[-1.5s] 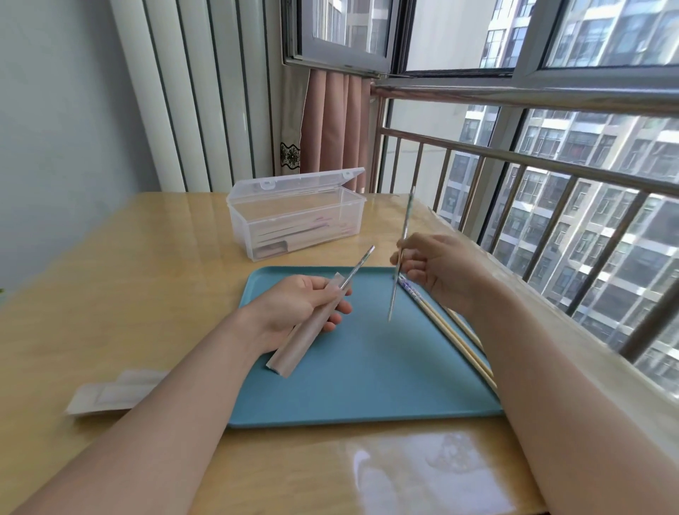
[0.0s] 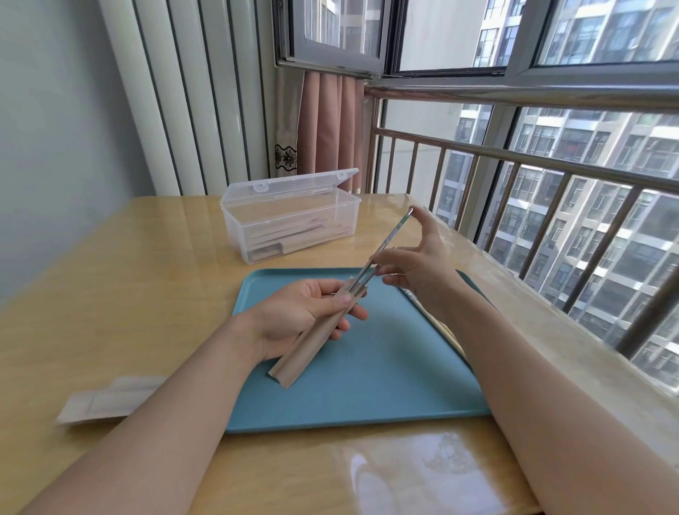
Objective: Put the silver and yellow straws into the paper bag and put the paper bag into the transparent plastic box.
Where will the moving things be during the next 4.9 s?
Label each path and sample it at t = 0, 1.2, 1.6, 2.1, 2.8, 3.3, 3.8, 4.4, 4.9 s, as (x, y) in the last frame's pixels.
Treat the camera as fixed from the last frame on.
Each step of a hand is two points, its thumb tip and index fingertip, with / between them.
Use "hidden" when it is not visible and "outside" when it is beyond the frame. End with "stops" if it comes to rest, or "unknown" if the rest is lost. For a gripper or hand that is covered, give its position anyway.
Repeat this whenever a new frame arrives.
brown paper sleeve: (311, 338) (307, 197) (286, 219) hidden hidden hidden hidden hidden hidden
silver metal straw: (353, 289) (345, 187) (302, 210) hidden hidden hidden hidden hidden hidden
silver metal straw: (376, 255) (347, 183) (304, 207) hidden hidden hidden hidden hidden hidden
brown paper sleeve: (106, 406) (106, 406) (106, 406) (40, 435) (133, 285) (340, 328) (333, 327) stops
yellow straw with blue patterned end: hidden (435, 333) (435, 333) (435, 333) (435, 333) (443, 329) (422, 270) (416, 243) (388, 269)
left hand: (352, 299)/(364, 297) (248, 207)/(253, 215) (219, 242)/(226, 252) (161, 295)/(174, 309) (148, 218)/(198, 256) (368, 279)/(369, 308) (350, 280)/(366, 305) (351, 283)/(378, 302) (356, 291)/(375, 317)
right hand: (373, 258)/(405, 211) (389, 167)/(386, 173) (319, 185)/(327, 187) (150, 421)/(173, 385) (196, 282)/(206, 288) (403, 302)/(442, 297) (425, 235)/(422, 251) (443, 217)/(443, 222) (412, 243)/(422, 222)

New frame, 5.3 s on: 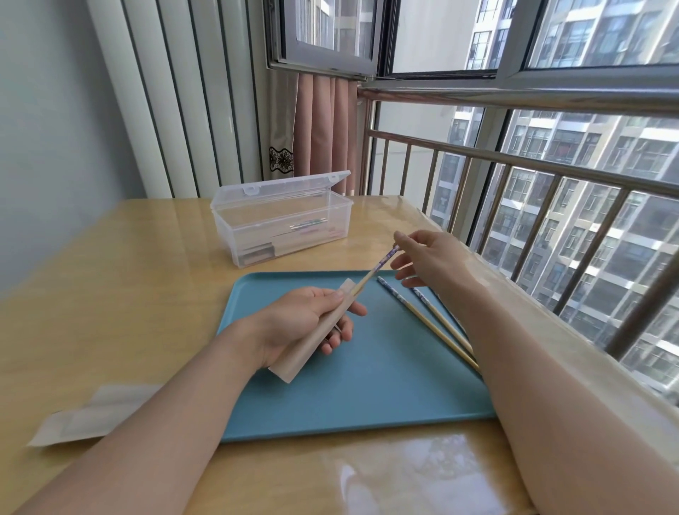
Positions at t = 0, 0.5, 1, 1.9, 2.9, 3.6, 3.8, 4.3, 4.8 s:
brown paper sleeve: (314, 332) (314, 327) (317, 328) (320, 332) (322, 295) (317, 293) (317, 293) (319, 294) (308, 235)
yellow straw with blue patterned end: (359, 288) (347, 280) (356, 285) (366, 290) (354, 277) (341, 282) (340, 284) (340, 288) (354, 234)
yellow straw with blue patterned end: (431, 327) (431, 327) (422, 279) (395, 256) (363, 268) (343, 275) (342, 277) (342, 281) (357, 231)
left hand: (340, 291)/(361, 316) (337, 284)/(356, 305) (343, 287)/(358, 305) (349, 297)/(365, 310) (330, 303)/(309, 311) (324, 298)/(308, 303) (326, 298)/(308, 304) (326, 298)/(310, 301) (308, 266)/(264, 217)
right hand: (398, 231)/(397, 250) (390, 258)/(415, 278) (416, 230)/(411, 237) (412, 233)/(437, 211) (408, 242)/(403, 234) (382, 254)/(379, 246) (382, 255)/(378, 250) (382, 265)/(380, 264) (406, 231)/(402, 231)

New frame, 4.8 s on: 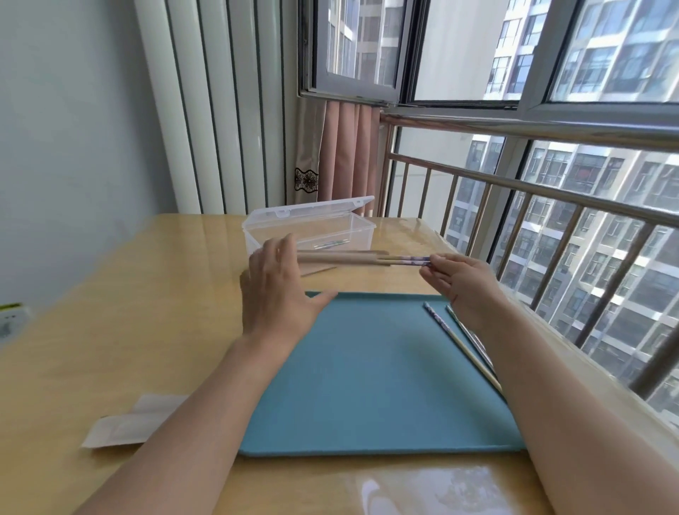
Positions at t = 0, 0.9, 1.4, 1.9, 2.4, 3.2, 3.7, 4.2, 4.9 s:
brown paper sleeve: (334, 258) (336, 223) (303, 231) hidden hidden hidden hidden hidden hidden
yellow straw with blue patterned end: (382, 261) (364, 215) (319, 221) hidden hidden hidden hidden hidden hidden
yellow straw with blue patterned end: (382, 257) (363, 212) (318, 220) hidden hidden hidden hidden hidden hidden
brown paper sleeve: (127, 429) (127, 429) (127, 429) (127, 429) (117, 441) (273, 292) (360, 342) (363, 351) (360, 353)
yellow straw with blue patterned end: (467, 353) (467, 353) (467, 353) (467, 353) (467, 353) (465, 357) (465, 360) (443, 265) (442, 266)
left hand: (335, 289)/(296, 241) (256, 277)/(249, 281) (242, 302)/(234, 303) (249, 297)/(243, 300) (176, 328)/(175, 354) (277, 260)/(299, 278) (369, 306)/(383, 329) (372, 316)/(401, 326) (379, 315)/(404, 327)
right hand: (430, 258)/(426, 259) (405, 201)/(402, 201) (327, 229)/(349, 206) (333, 229)/(340, 222) (169, 451)/(187, 408) (305, 269)/(319, 290) (433, 331)/(457, 334) (471, 242)/(481, 237) (470, 238)/(501, 222)

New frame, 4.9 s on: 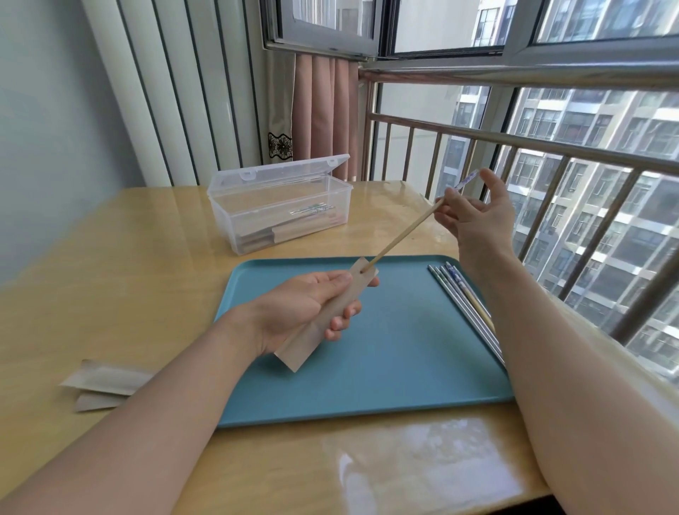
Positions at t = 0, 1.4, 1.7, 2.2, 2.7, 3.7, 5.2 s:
brown paper sleeve: (327, 315) (316, 313) (314, 315) (309, 317) (310, 316) (307, 315) (317, 299)
yellow straw with blue patterned end: (418, 222) (353, 263) (354, 269) (353, 271) (363, 270) (352, 269) (362, 257)
yellow straw with blue patterned end: (477, 306) (487, 319) (480, 319) (463, 258) (410, 232) (367, 250) (363, 253)
left hand: (352, 276)/(379, 288) (335, 273)/(355, 291) (338, 274)/(354, 292) (336, 277)/(351, 293) (340, 281)/(356, 293) (333, 276)/(351, 290) (327, 279)/(350, 298)
right hand: (448, 190)/(481, 172) (456, 286)/(483, 289) (437, 291)/(464, 284) (463, 214)/(458, 223) (445, 204)/(441, 206) (397, 224)/(405, 201) (397, 228)/(397, 217)

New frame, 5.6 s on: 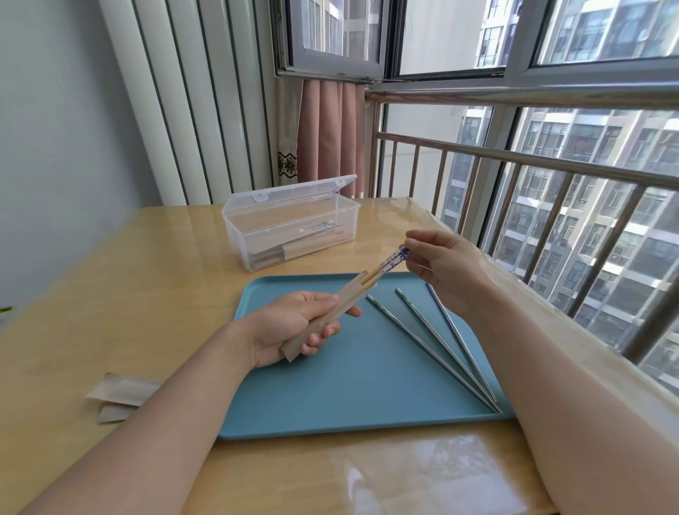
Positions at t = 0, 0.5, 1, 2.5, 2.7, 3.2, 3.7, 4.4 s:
brown paper sleeve: (326, 315) (325, 316) (330, 222) hidden hidden hidden hidden hidden
yellow straw with blue patterned end: (371, 279) (370, 280) (374, 220) hidden hidden hidden hidden hidden
yellow straw with blue patterned end: (372, 274) (370, 275) (374, 215) hidden hidden hidden hidden hidden
brown paper sleeve: (125, 391) (125, 391) (125, 391) (125, 391) (134, 389) (281, 269) (340, 293) (332, 309)
silver metal straw: (431, 354) (431, 354) (431, 354) (431, 354) (431, 354) (430, 351) (428, 349) (429, 233)
left hand: (337, 297)/(358, 315) (337, 297)/(358, 314) (254, 219)/(269, 240) (97, 272)/(162, 307) (72, 269)/(146, 290) (267, 239)/(299, 252) (343, 281)/(361, 297) (342, 289)/(365, 292)
right hand: (409, 245)/(405, 239) (404, 248)/(400, 240) (422, 204)/(417, 209) (156, 380)/(175, 370) (154, 416)/(173, 390) (276, 274)/(275, 270) (383, 318)/(413, 309) (466, 209)/(463, 210)

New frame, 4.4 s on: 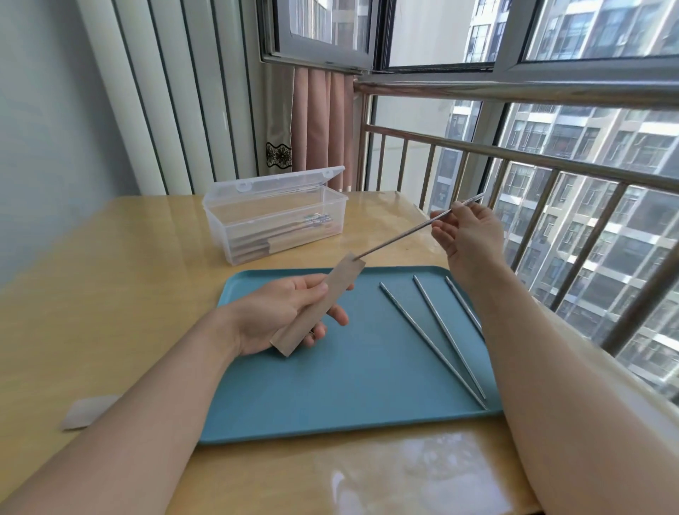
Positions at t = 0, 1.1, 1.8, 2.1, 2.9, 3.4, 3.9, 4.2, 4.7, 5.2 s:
brown paper sleeve: (318, 305) (318, 306) (316, 306) (316, 304) (318, 305) (318, 309) (312, 307) (310, 308) (309, 257) (273, 214)
silver metal straw: (418, 227) (391, 245) (363, 261) (360, 256) (369, 261) (373, 269) (361, 266) (356, 266) (357, 234) (295, 205)
silver metal straw: (432, 345) (432, 345) (432, 345) (432, 345) (416, 233) (413, 234) (361, 258) (356, 259) (357, 230) (294, 203)
left hand: (329, 284)/(353, 288) (330, 289)/(351, 302) (326, 287)/(348, 299) (325, 284)/(347, 295) (331, 288)/(349, 297) (332, 289)/(352, 301) (325, 283)/(347, 296) (323, 283)/(345, 295) (273, 217)/(290, 232) (206, 212)/(214, 222)
right hand: (456, 204)/(453, 204) (411, 220)/(426, 204) (389, 223)/(383, 239) (395, 221)/(390, 239) (446, 209)/(458, 197) (449, 202)/(467, 186) (395, 221)/(390, 221) (381, 231)/(378, 232) (387, 212)/(380, 219) (311, 178)/(320, 188)

